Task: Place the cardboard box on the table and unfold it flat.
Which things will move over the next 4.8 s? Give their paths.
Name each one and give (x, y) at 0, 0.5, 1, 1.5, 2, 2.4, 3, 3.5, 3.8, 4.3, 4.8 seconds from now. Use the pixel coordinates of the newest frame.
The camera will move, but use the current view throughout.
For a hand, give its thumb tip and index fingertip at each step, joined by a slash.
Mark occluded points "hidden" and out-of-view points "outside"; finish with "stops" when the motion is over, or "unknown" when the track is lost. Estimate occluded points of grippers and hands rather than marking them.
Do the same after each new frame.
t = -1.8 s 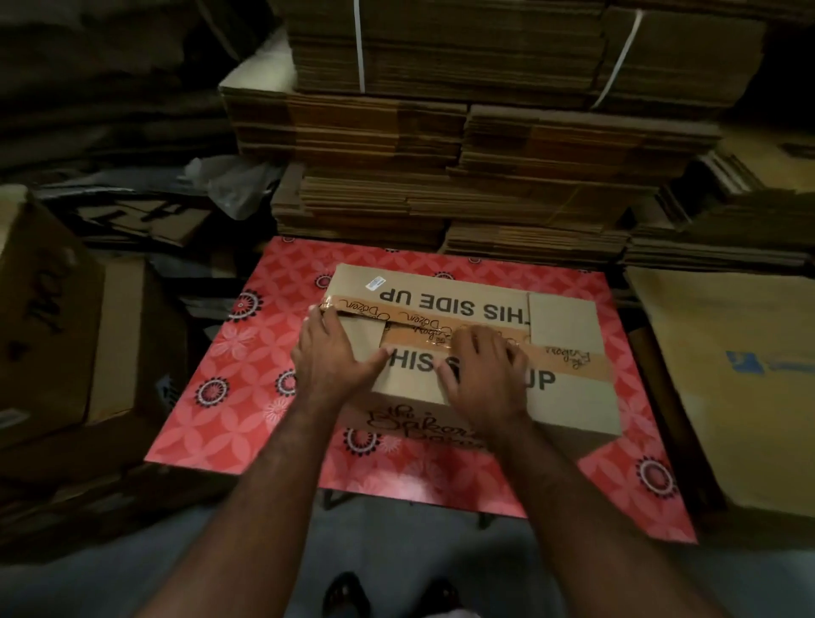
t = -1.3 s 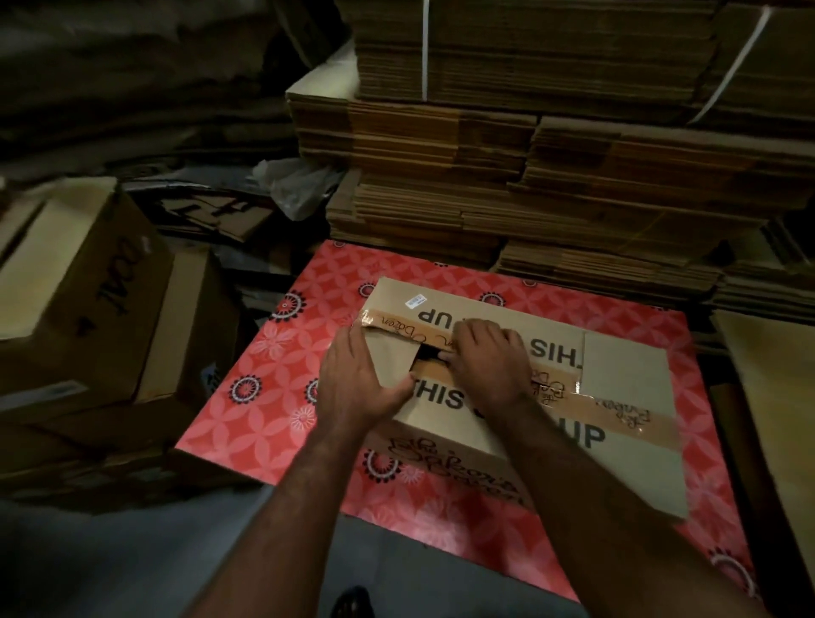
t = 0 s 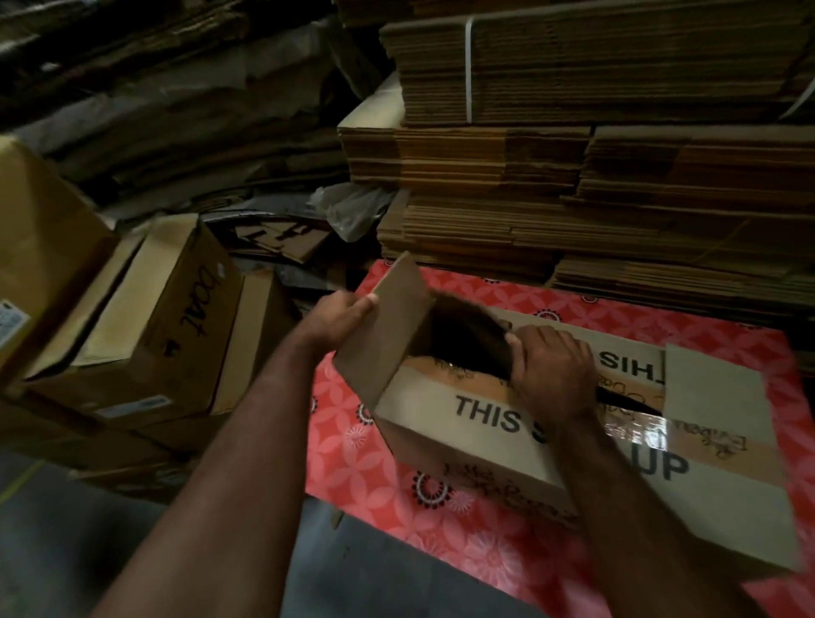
Baker's Dozen printed cardboard box: (573, 427) (558, 418) (499, 437) (509, 430) (517, 438) (543, 435) (563, 429) (552, 415) (548, 418) (551, 415) (525, 452)
left hand: (381, 295)/(370, 326) (382, 370)/(381, 372) (419, 382)/(425, 331) (404, 451)/(412, 339) (526, 454)/(501, 361) (565, 457)/(527, 368) (560, 454)/(530, 367) (553, 443)/(535, 366) (548, 444)/(534, 375) (553, 519)/(539, 424) (433, 532)/(443, 505)
right hand: (515, 340)/(521, 343) (494, 375)/(507, 354) (464, 457)/(487, 431) (484, 478)/(521, 454) (619, 459)/(719, 423) (769, 515)/(776, 514) (578, 422)/(631, 360) (611, 340)/(613, 329) (605, 346)/(610, 327) (600, 491)/(611, 449) outside/(622, 572)

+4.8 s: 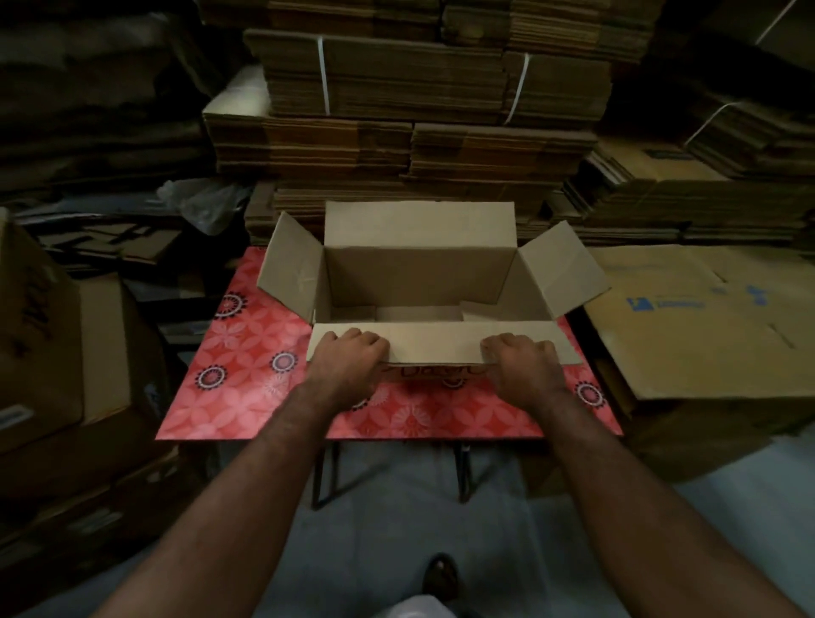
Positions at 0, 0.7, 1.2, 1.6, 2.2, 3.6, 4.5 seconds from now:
Baker's Dozen printed cardboard box: (427, 296) (441, 285) (445, 281) (441, 304) (438, 300) (436, 291) (429, 298)
left hand: (382, 364)/(383, 351) (358, 308)/(314, 296) (367, 286)/(323, 248) (372, 266)/(345, 250) (419, 368)/(410, 296) (415, 310)/(423, 262) (412, 307)/(419, 255)
right hand: (488, 366)/(487, 348) (520, 297)/(540, 303) (517, 277)/(559, 253) (503, 267)/(528, 255) (459, 340)/(476, 284) (457, 258)/(457, 255) (584, 343)/(573, 334)

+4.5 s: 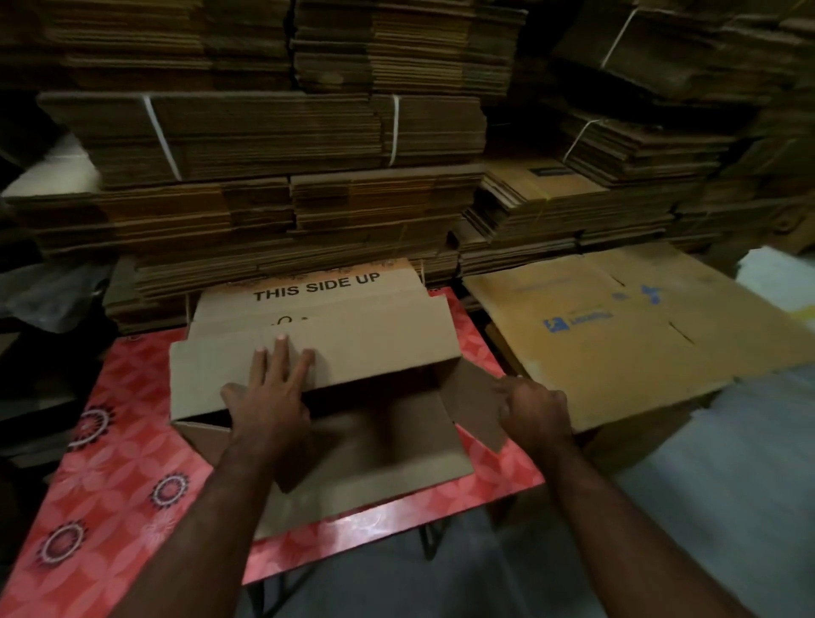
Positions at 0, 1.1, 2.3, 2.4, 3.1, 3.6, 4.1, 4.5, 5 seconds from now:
Baker's Dozen printed cardboard box: (331, 389) (370, 372) (227, 423) (217, 421) (244, 422) (259, 405) (277, 409) (284, 403) (279, 390)
left hand: (312, 404)/(309, 341) (175, 457)/(175, 426) (147, 484)/(143, 427) (163, 479)/(165, 421) (221, 523)/(216, 479) (252, 487)/(241, 494) (142, 548)/(190, 553) (120, 568)/(192, 540) (169, 477)/(194, 483)
right hand: (509, 404)/(497, 391) (355, 335)/(358, 301) (261, 459)/(253, 420) (248, 449)/(248, 427) (317, 483)/(347, 465) (370, 467)/(366, 473) (370, 458)/(365, 458) (374, 460)/(367, 460) (372, 444)/(370, 439)

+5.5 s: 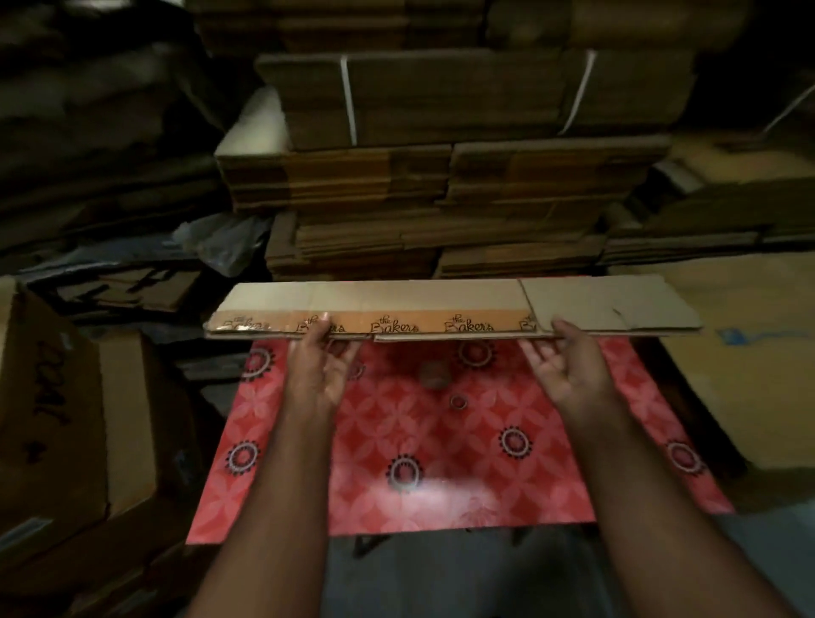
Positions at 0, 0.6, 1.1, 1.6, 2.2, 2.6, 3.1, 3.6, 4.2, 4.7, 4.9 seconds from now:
Baker's Dozen printed cardboard box: (452, 306) (619, 258) outside outside (809, 333) outside (807, 325) stops
left hand: (334, 319)/(330, 306) (565, 273)/(570, 273) outside (745, 406)/(724, 389) (732, 397)/(708, 380) (746, 397)/(696, 375) (692, 369)/(657, 348) outside outside outside unknown
right hand: (544, 324)/(544, 316) outside outside outside outside outside (734, 365)/(709, 342) (308, 584)/(290, 529) outside outside outside

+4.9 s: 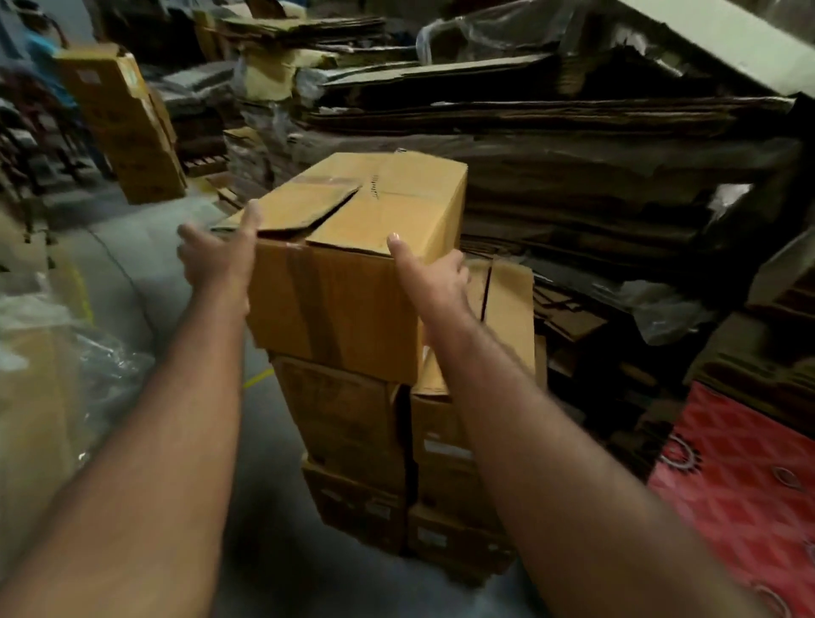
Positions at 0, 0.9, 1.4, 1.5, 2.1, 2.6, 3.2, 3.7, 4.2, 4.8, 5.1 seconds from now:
tan cardboard box marked 31 PC: (350, 255) (643, 187) outside outside outside outside outside outside outside outside outside
left hand: (255, 203)/(198, 220) (536, 191)/(501, 170) outside outside outside outside outside outside outside outside outside
right hand: (393, 234)/(457, 247) outside unknown

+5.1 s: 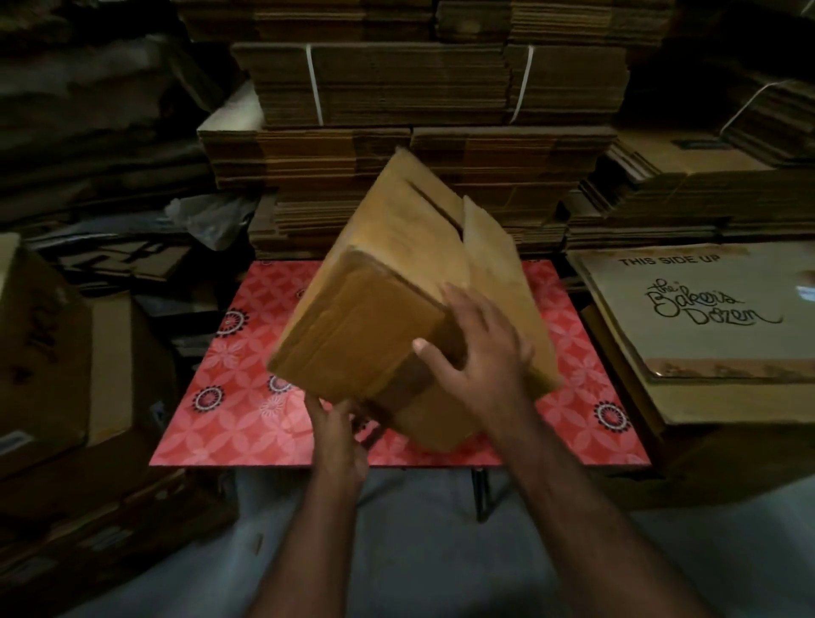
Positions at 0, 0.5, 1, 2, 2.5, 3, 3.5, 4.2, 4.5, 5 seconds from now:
tan cardboard box marked 31 PC: (414, 306) (418, 321) (420, 311) (422, 299) (401, 291) (420, 315) (425, 310) (441, 311) stops
left hand: (362, 411)/(333, 375) (408, 436)/(393, 422) (300, 376)/(302, 384) (385, 275)/(332, 268) (384, 228)/(344, 223) (437, 269)/(421, 239) (364, 299)/(321, 275) (370, 301)/(331, 292) (373, 297)/(332, 287) (410, 294)/(342, 288)
right hand: (422, 337)/(448, 278) (405, 345)/(389, 294) (414, 334)/(419, 302) (457, 276)/(510, 261) (445, 289)/(490, 290) (428, 356)/(450, 369) (416, 314)/(424, 305) (406, 291)/(419, 268) (412, 278)/(422, 275) (415, 269)/(424, 264)

